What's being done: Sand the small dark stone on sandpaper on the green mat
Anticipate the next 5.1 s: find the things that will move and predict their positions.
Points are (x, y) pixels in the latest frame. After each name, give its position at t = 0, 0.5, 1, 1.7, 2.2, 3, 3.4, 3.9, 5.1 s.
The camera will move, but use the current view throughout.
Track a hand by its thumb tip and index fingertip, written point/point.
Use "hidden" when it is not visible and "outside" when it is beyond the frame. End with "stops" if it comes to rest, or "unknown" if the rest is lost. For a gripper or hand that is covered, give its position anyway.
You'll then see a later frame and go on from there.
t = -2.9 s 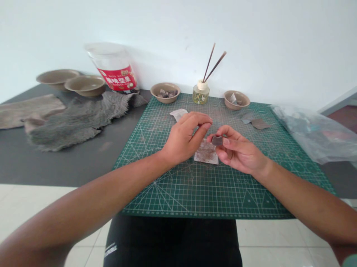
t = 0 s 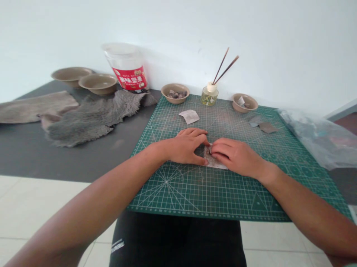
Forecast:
small dark stone: (213, 151) (219, 153) (215, 153) (212, 149) (218, 154) (212, 149) (216, 144) (214, 157) (218, 147)

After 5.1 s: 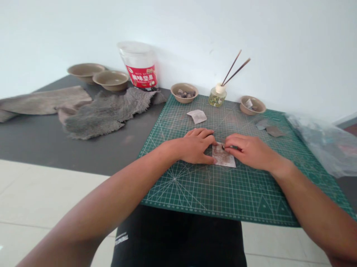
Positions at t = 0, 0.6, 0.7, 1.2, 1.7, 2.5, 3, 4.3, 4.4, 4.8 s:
small dark stone: (226, 148) (220, 146) (225, 149) (221, 151) (221, 152) (228, 151) (221, 153) (228, 155) (222, 157) (222, 157)
right hand: (225, 152)/(222, 153) (223, 151)/(220, 151) (224, 153)/(223, 155) (224, 154)/(220, 156) (225, 154)/(222, 156) (227, 156)/(226, 158) (227, 153)/(222, 155) (228, 157)/(226, 159) (225, 158)/(222, 160) (226, 158)/(223, 161)

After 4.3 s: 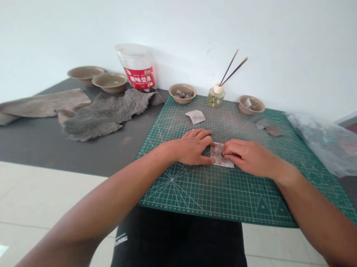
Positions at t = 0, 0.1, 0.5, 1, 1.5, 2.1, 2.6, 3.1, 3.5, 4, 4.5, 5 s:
small dark stone: (225, 154) (218, 157) (219, 157) (224, 150) (220, 154) (223, 151) (215, 157) (223, 147) (222, 154) (217, 151) (224, 146) (219, 158)

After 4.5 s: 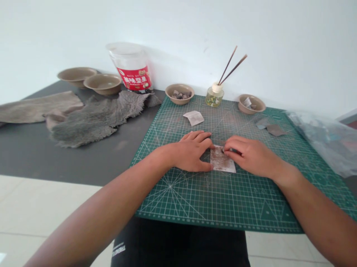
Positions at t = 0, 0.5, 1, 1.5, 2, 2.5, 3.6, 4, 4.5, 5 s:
small dark stone: (225, 150) (221, 162) (220, 151) (226, 151) (219, 164) (223, 147) (228, 147) (228, 158) (220, 150) (225, 162)
right hand: (225, 156)/(223, 157) (224, 164)/(221, 165) (224, 155)/(220, 154) (226, 157)/(225, 159) (223, 165)/(220, 166) (225, 153)/(222, 154) (227, 153)/(226, 154) (226, 161)/(225, 162) (225, 154)/(222, 155) (223, 161)/(222, 163)

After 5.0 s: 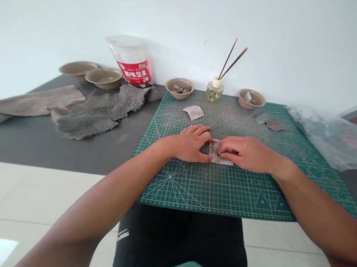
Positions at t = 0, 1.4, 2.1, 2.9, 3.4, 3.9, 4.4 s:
small dark stone: (221, 154) (217, 152) (216, 154) (221, 158) (215, 147) (223, 142) (216, 154)

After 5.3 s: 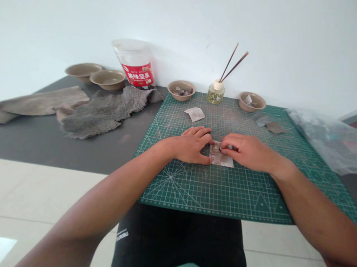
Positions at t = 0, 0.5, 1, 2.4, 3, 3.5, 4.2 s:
small dark stone: (223, 149) (220, 159) (223, 144) (219, 150) (222, 158) (222, 143) (224, 144)

